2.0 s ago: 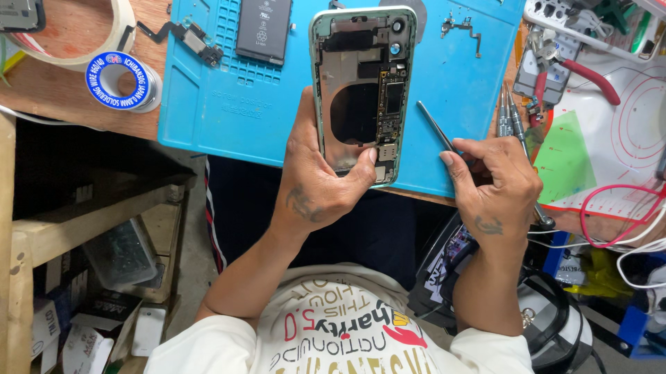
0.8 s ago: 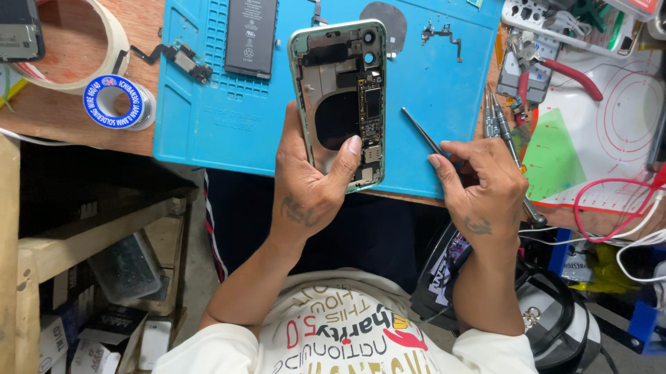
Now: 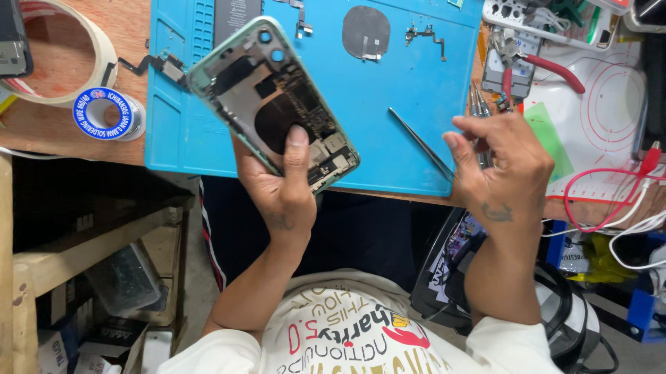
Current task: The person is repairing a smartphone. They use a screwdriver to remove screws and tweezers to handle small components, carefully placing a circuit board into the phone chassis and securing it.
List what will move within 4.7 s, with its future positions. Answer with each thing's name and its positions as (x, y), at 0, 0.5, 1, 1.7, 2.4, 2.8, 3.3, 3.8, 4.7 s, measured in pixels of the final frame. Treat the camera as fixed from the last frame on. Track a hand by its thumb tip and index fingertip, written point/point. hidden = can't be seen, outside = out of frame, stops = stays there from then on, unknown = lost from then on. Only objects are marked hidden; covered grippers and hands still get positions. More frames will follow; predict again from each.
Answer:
mint green smartphone chassis: (274, 106) (271, 106) (286, 111) (334, 141) (345, 150) (347, 152) (345, 152) (341, 153) (348, 152)
round black wireless charging coil: (365, 32) (357, 35) (363, 45) (351, 121) (336, 153) stops
left hand: (298, 135)/(265, 103) (287, 138)/(256, 97) (281, 135)/(279, 97) (272, 133)/(333, 115) (275, 125)/(356, 120) (283, 124)/(360, 121) (286, 125)/(360, 122) (284, 127)/(358, 123) (313, 125)/(361, 109)
right hand: (446, 132)/(458, 121) (363, 43)/(372, 11) (371, 50)/(386, 16) (384, 103)/(376, 78) (362, 135)/(351, 121) (362, 136)/(352, 118) (359, 143)/(349, 125) (359, 139)/(351, 125) (357, 136)/(350, 131)

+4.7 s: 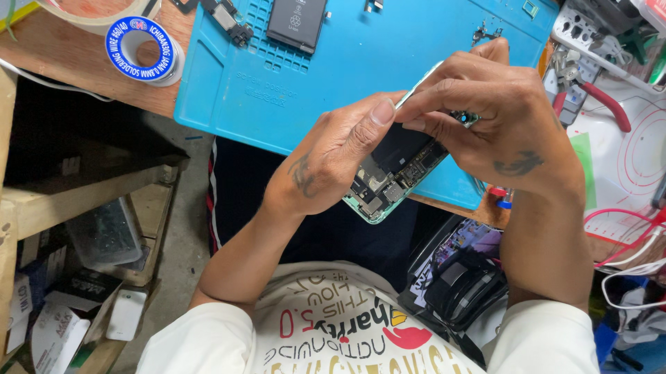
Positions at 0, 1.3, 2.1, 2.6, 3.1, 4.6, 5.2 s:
mint green smartphone chassis: (405, 142) (407, 142) (407, 101) (405, 91) (406, 87) (395, 89) (395, 89)
metal tweezers: (477, 183) (477, 183) (477, 183) (470, 149) (498, 213) (466, 196) (465, 195)
round black wireless charging coil: (398, 144) (400, 143) (393, 110) (393, 103) (394, 98) (388, 99) (388, 99)
left hand: (383, 106)/(422, 97) (384, 144)/(413, 95) (379, 124)/(380, 65) (383, 121)/(381, 74) (381, 119)/(379, 75) (399, 130)/(378, 83) (399, 131)/(378, 89)
right hand: (410, 126)/(408, 119) (408, 123)/(405, 113) (520, 137)/(537, 102) (467, 163)/(483, 151) (468, 172)/(490, 177) (431, 160)/(450, 166) (429, 156)/(448, 162)

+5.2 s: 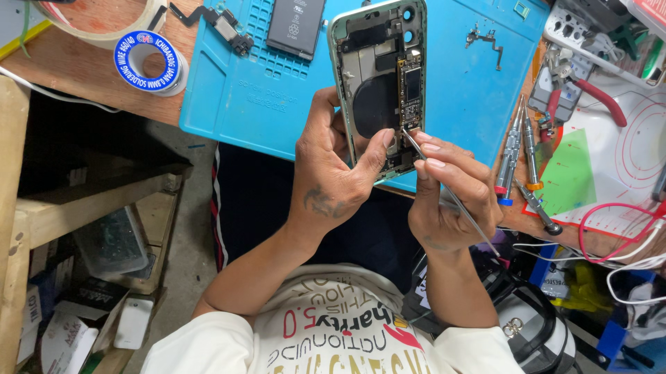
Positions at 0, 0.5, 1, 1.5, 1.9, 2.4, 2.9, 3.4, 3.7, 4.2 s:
mint green smartphone chassis: (382, 93) (387, 92) (381, 94) (372, 93) (361, 94) (357, 92) (353, 86) (360, 89) (364, 91) (373, 89)
metal tweezers: (451, 193) (456, 194) (454, 191) (541, 212) (495, 180) (446, 159) stops
round black wireless charging coil: (376, 104) (379, 106) (376, 108) (367, 104) (355, 106) (354, 104) (350, 99) (357, 101) (361, 104) (366, 102)
right hand: (417, 157)/(435, 162) (420, 156)/(439, 159) (418, 155)/(436, 158) (497, 184)/(524, 183) (469, 183)/(482, 170) (440, 180)/(452, 155) (484, 145)/(499, 131) (549, 54)/(546, 39) (542, 28)/(540, 22) (529, 29)/(528, 17)

